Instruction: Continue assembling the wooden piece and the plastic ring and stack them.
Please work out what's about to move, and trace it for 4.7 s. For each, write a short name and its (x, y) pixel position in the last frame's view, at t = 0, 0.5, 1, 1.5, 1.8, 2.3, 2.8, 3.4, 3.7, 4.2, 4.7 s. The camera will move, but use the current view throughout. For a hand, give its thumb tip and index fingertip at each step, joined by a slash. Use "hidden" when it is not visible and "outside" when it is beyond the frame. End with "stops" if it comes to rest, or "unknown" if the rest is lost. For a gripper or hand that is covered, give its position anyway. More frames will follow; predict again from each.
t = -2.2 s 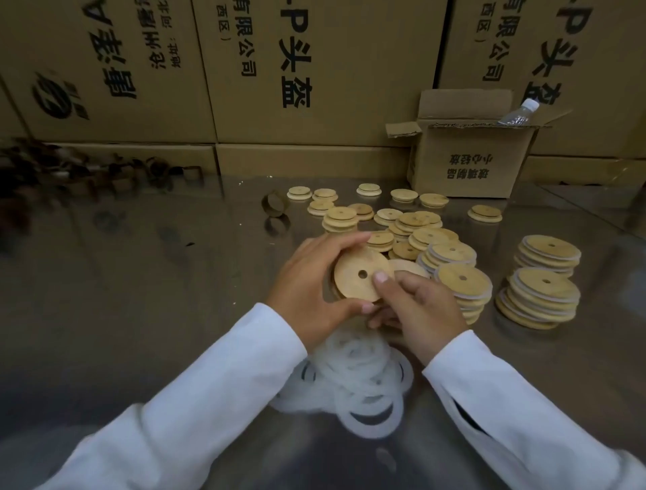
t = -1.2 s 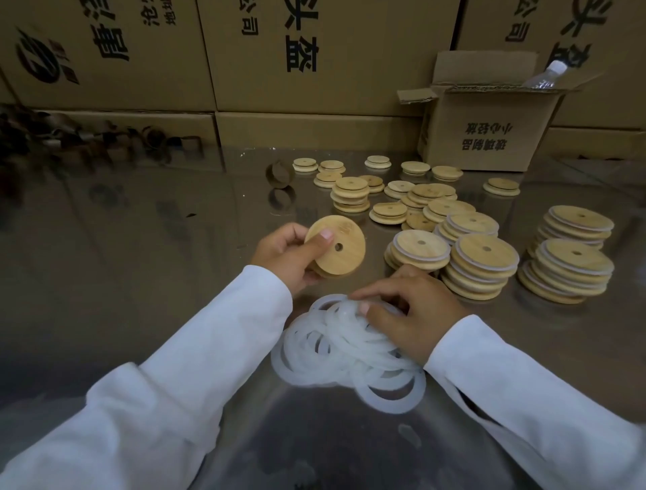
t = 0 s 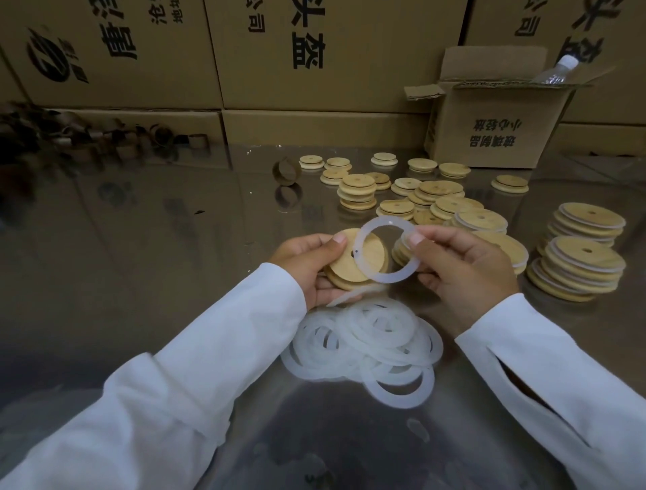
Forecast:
round wooden lid with hole: (357, 258) (369, 270) (376, 269) (373, 263) (373, 259) (375, 267) (369, 262) (373, 261) (365, 275) (367, 265) (372, 269)
translucent white plastic ring: (388, 250) (381, 262) (376, 265) (374, 260) (375, 256) (378, 266) (371, 264) (375, 261) (368, 276) (370, 267) (373, 269)
left hand: (347, 238)/(359, 250) (361, 235)/(376, 252) (362, 248)/(381, 244) (357, 243)/(373, 245) (356, 240)/(372, 238) (373, 267)/(379, 243) (363, 253)/(371, 242) (367, 253)/(366, 250) (374, 260)/(375, 250) (368, 254)/(372, 244) (372, 258)/(369, 253)
right hand: (405, 234)/(407, 230) (398, 245)/(402, 240) (398, 240)/(400, 242) (401, 240)/(398, 246) (400, 237)/(400, 238) (400, 245)/(399, 247) (397, 243)/(395, 249) (398, 243)/(402, 246) (382, 251)/(385, 255) (392, 243)/(393, 247) (395, 246)/(395, 252)

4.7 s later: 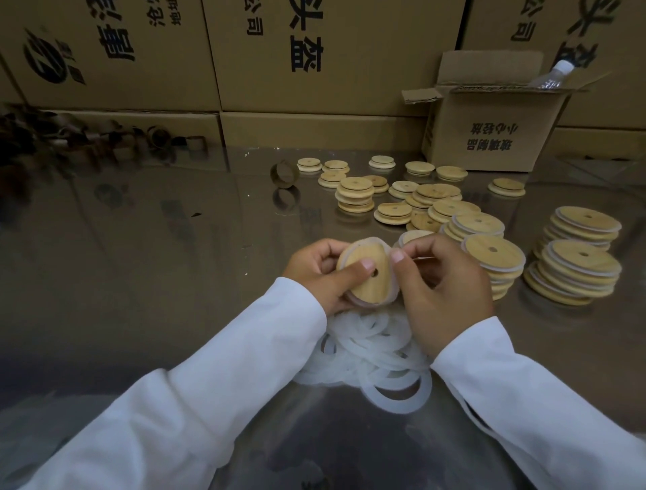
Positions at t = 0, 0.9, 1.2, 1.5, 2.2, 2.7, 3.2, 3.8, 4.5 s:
round wooden lid with hole: (369, 273) (369, 268) (370, 266) (365, 255) (363, 253) (357, 244) (356, 255) (366, 274) (362, 270)
translucent white plastic ring: (370, 273) (371, 268) (372, 266) (367, 255) (366, 255) (360, 246) (358, 257) (366, 274) (363, 271)
left hand: (370, 262)/(367, 257) (368, 261)/(363, 253) (373, 260)/(365, 253) (362, 250)/(359, 237) (366, 250)/(366, 229) (358, 238)/(360, 220) (353, 248)/(355, 232) (364, 275)/(369, 252) (359, 261)/(365, 249)

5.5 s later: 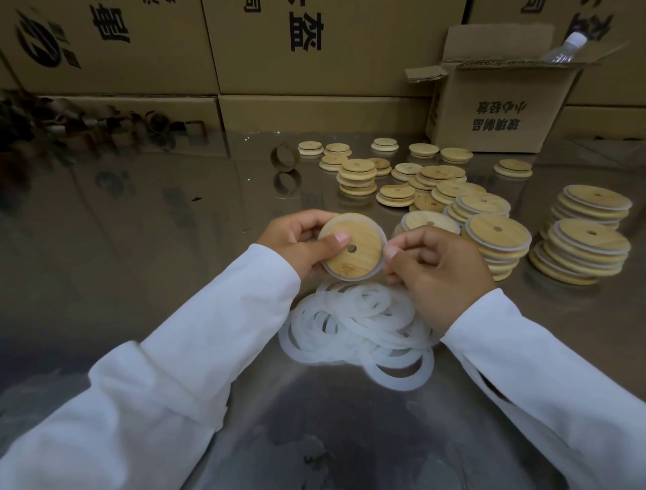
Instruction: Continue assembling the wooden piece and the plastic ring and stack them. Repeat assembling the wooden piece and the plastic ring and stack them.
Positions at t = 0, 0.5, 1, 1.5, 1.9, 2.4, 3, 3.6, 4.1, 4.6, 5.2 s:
round wooden lid with hole: (352, 248) (353, 247) (353, 240) (427, 205) (481, 267) stops
translucent white plastic ring: (353, 248) (354, 247) (353, 241) (424, 210) (474, 267) stops
round wooden lid with hole: (358, 167) (358, 167) (358, 167) (358, 167) (358, 167) (359, 167) (357, 174) (356, 171) (362, 226) (368, 236) (332, 218)
left hand: (346, 237)/(353, 225) (345, 236)/(355, 222) (343, 229)/(353, 218) (421, 191)/(422, 182) (419, 181)/(418, 179) (371, 168)/(358, 149) (364, 174)/(339, 152) (373, 177)/(345, 145) (386, 250)/(372, 194) (373, 232)/(375, 224) (332, 205)/(337, 201)
right hand: (383, 245)/(381, 250) (386, 246)/(380, 254) (398, 232)/(402, 225) (353, 275)/(355, 264) (364, 267)/(358, 254) (368, 258)/(369, 267) (401, 249)/(389, 243) (424, 234)/(417, 220) (391, 219)/(399, 202) (387, 229)/(399, 205) (360, 273)/(367, 278)

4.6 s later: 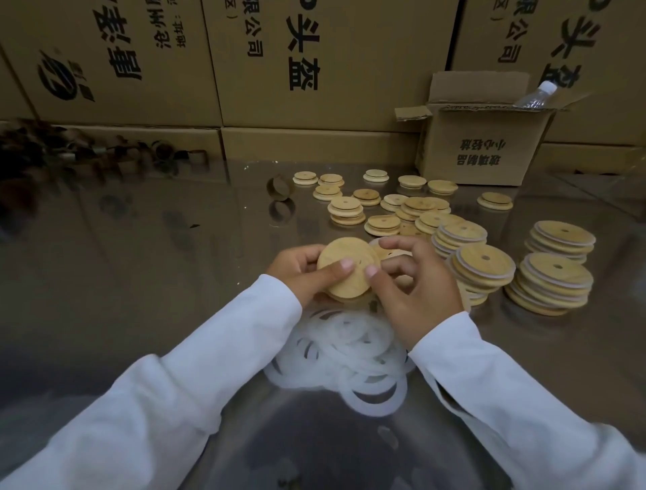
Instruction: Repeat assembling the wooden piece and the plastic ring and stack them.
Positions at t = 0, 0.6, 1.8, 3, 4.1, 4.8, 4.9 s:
round wooden lid with hole: (348, 268) (317, 249) (347, 267) (340, 251) (345, 269) (345, 262) (346, 262)
translucent white plastic ring: hidden (357, 333) (347, 265) (344, 249) (347, 272) (347, 266) (348, 265)
left hand: (352, 264)/(357, 255) (317, 237)/(322, 234) (343, 245)/(356, 245) (331, 233)/(343, 231) (352, 264)/(350, 256) (346, 263)/(342, 257) (348, 263)/(343, 257)
right hand: (366, 262)/(377, 239) (342, 301)/(348, 306) (370, 252)/(372, 256) (369, 244)/(371, 247) (368, 256)/(372, 257) (372, 249)/(373, 254) (370, 251)/(372, 253)

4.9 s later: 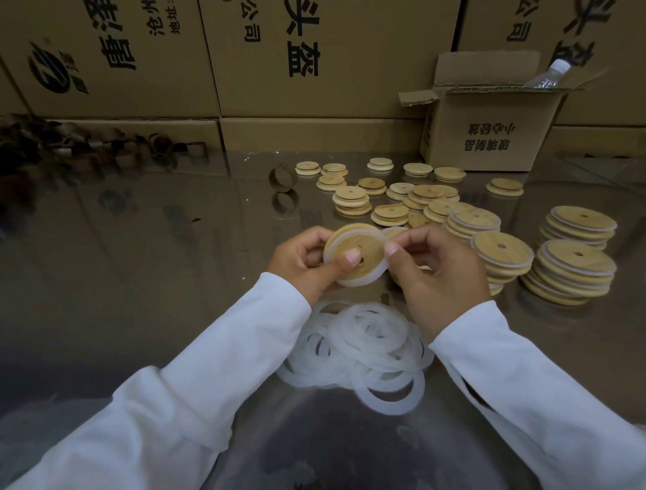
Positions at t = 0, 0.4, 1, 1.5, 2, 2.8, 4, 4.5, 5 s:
round wooden lid with hole: (356, 254) (360, 252) (357, 274) (358, 263) (361, 281) (351, 264) stops
translucent white plastic ring: (359, 257) (362, 254) (360, 275) (360, 263) (361, 282) (352, 264) stops
left hand: (359, 254)/(353, 249) (367, 253)/(362, 242) (358, 256)/(365, 243) (354, 246)/(357, 237) (360, 265)/(367, 251) (344, 251)/(352, 236) (344, 249)/(351, 233) stops
right hand: (382, 241)/(385, 243) (393, 238)/(397, 247) (378, 252)/(382, 261) (377, 248)/(382, 247) (374, 256)/(376, 260) (375, 252)/(377, 256) (382, 246)/(382, 255) stops

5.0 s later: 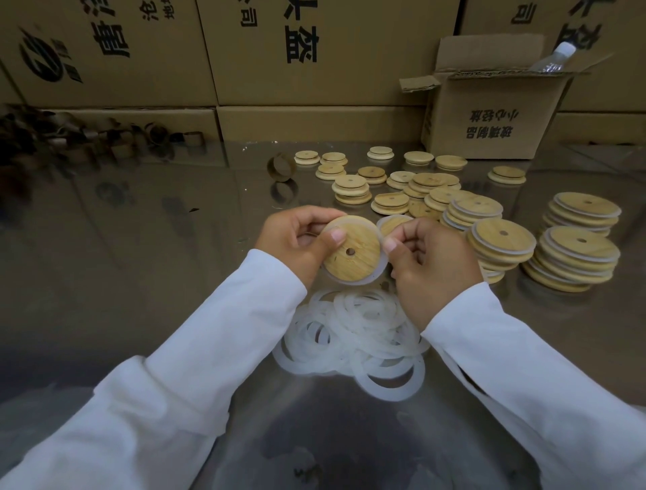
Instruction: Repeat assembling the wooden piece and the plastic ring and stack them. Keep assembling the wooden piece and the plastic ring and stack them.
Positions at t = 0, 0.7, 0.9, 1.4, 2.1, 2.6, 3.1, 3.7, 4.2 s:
translucent white plastic ring: (354, 251) (342, 247) (339, 249) (356, 256) stops
round wooden lid with hole: (350, 184) (350, 184) (350, 184) (350, 184) (349, 185) (372, 188) (390, 248) (323, 238) (323, 238)
translucent white plastic ring: hidden hidden hidden hidden hidden hidden hidden (361, 310) (358, 285)
left hand: (341, 232)/(352, 218) (331, 231)/(335, 217) (329, 233)/(331, 225) (348, 238)/(347, 238) (358, 190)/(345, 170) (383, 221)/(366, 145) (375, 240)/(358, 204) (299, 206)/(320, 224) (304, 212)/(315, 225)
right hand: (383, 235)/(384, 242) (382, 234)/(384, 243) (355, 263)/(357, 266) (343, 282)/(347, 287) (342, 280)/(354, 298) (388, 232)/(397, 234) (392, 235)/(403, 215) (372, 269)/(376, 277) (362, 258)/(369, 259)

